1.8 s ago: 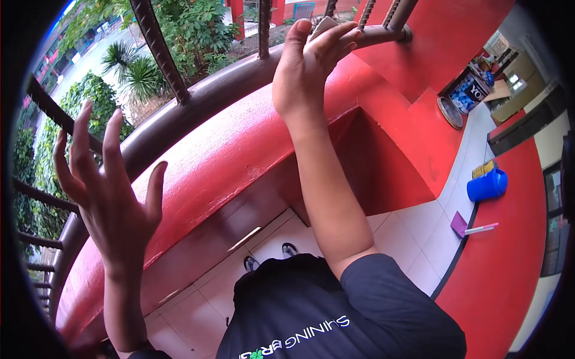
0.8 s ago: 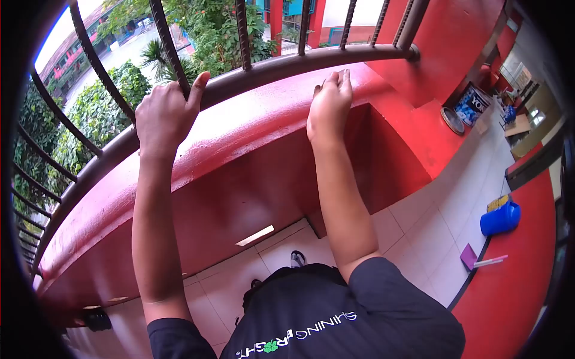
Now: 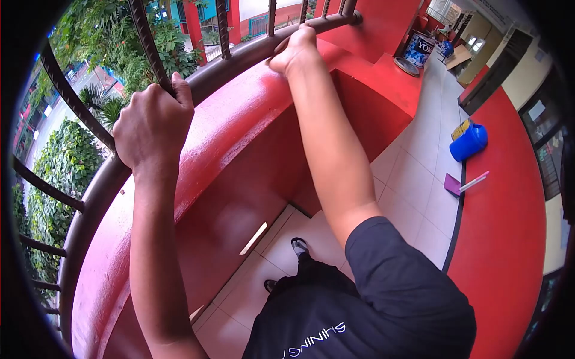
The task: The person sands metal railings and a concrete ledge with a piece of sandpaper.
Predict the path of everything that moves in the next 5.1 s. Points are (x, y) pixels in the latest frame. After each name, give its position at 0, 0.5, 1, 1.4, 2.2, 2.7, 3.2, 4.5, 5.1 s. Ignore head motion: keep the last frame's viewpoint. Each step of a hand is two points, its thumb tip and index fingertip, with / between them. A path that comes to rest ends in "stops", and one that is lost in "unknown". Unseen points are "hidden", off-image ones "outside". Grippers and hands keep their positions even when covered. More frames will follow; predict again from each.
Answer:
small piece of brown sandpaper: (282, 46) (309, 37) (283, 50) (301, 43) (288, 46) (275, 57) (311, 38) (282, 47) (300, 40)
left hand: (177, 76)/(159, 109) (174, 76)/(159, 107) (176, 76)/(156, 111) (174, 75)/(156, 108) (175, 75)/(159, 107) (175, 76)/(159, 108) (176, 77)/(158, 106) (174, 78)/(153, 110) (169, 79)/(145, 114)
right hand: (308, 21)/(279, 24) (318, 21)/(292, 19) (295, 26)/(275, 25) (304, 26)/(282, 23) (297, 25)/(277, 22) (286, 34)/(265, 32) (312, 25)/(291, 20) (297, 25)/(281, 25) (322, 19)/(311, 18)

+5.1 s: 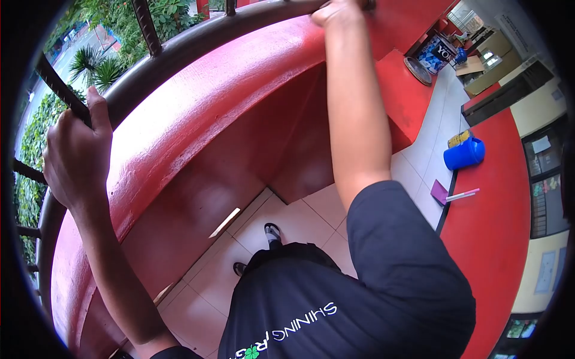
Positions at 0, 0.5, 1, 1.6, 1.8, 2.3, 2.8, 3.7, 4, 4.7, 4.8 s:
small piece of brown sandpaper: (285, 19) (307, 13) (321, 11) (290, 22) (314, 73) (319, 188) (317, 188) outside outside outside (255, 6)
left hand: (94, 89)/(81, 128) (95, 89)/(83, 125) (95, 89)/(85, 125) (93, 91)/(82, 130) (91, 92)/(78, 132) (76, 110)/(67, 139) (82, 113)/(74, 134) unknown
right hand: outside outside outside (312, 6)/(295, 2) (339, 76)/(310, 68) (330, 184)/(317, 185) (329, 183)/(314, 180) (251, 28)/(252, 7) (259, 13)/(258, 0) (264, 13)/outside (257, 27)/(246, 7)

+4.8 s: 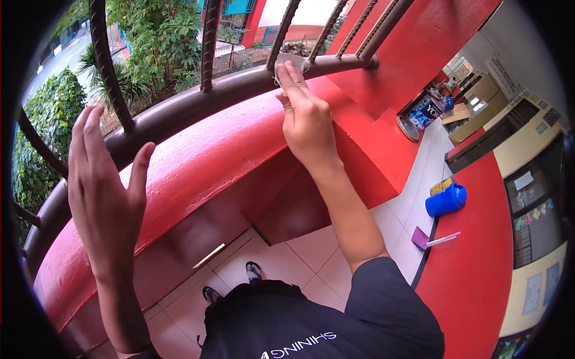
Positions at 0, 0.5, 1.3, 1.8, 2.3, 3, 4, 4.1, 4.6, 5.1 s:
small piece of brown sandpaper: (290, 66) (300, 74) (346, 88) (314, 164) (307, 191) (319, 192) (345, 52) (329, 54) (320, 64) (324, 59)
left hand: (138, 143)/(102, 113) (142, 113)/(106, 141) (143, 113)/(108, 136) (300, 184)/(282, 134) (326, 210)/(309, 174) (340, 201)/(323, 183) (126, 117)/(92, 88) (110, 114)/(71, 85) (144, 124)/(107, 90) (144, 132)/(112, 105)
right hand: (289, 86)/(283, 65) (299, 93)/(304, 71) (361, 94)/(353, 87) (319, 194)/(330, 191) (329, 208)/(334, 186) (320, 212)/(323, 180) (347, 66)/(347, 53) (332, 73)/(333, 54) (327, 76)/(327, 63) (327, 73)/(327, 64)

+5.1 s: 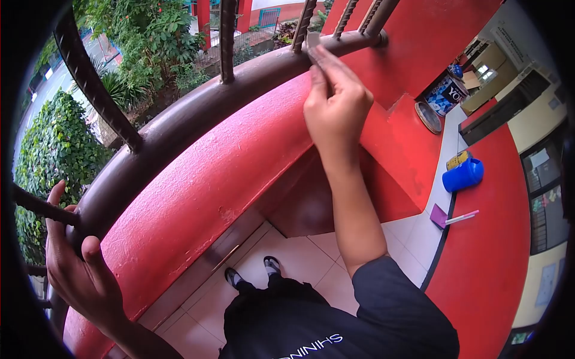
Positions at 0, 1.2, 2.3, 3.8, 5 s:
small piece of brown sandpaper: (314, 45) (317, 46) (344, 40) (344, 71) (321, 39)
left hand: (85, 235)/(60, 186) (93, 224)/(68, 199) (87, 219)/(69, 200) (93, 218)/(71, 206) (102, 227)/(67, 218)
right hand: (320, 65)/(320, 51) (327, 69)/(328, 47) (340, 59)/(339, 42) (346, 64)/(344, 65) (332, 53)/(332, 38)

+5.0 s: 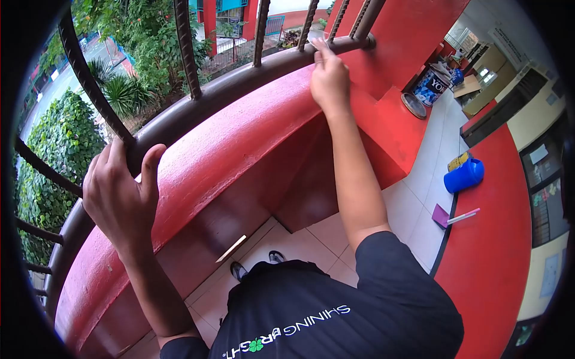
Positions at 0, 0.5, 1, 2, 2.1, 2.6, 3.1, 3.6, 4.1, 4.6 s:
small piece of brown sandpaper: (318, 42) (306, 50) (285, 53) (283, 49) (286, 51) (277, 47) (282, 43) (292, 47) (263, 70) (266, 75)
left hand: (161, 142)/(120, 144) (164, 145)/(118, 139) (165, 148)/(116, 141) (163, 146)/(118, 141) (163, 145)/(118, 140) (164, 145)/(118, 138) (160, 144)/(119, 141) (163, 145)/(118, 139) (146, 166)/(123, 156) (86, 229)/(64, 210)
right hand: (325, 51)/(326, 41) (299, 72)/(299, 55) (300, 69)/(290, 53) (310, 75)/(285, 52) (312, 75)/(287, 53) (302, 60)/(281, 46) (308, 63)/(289, 46) (296, 83)/(283, 53) (277, 106)/(268, 70) (268, 113)/(266, 76)

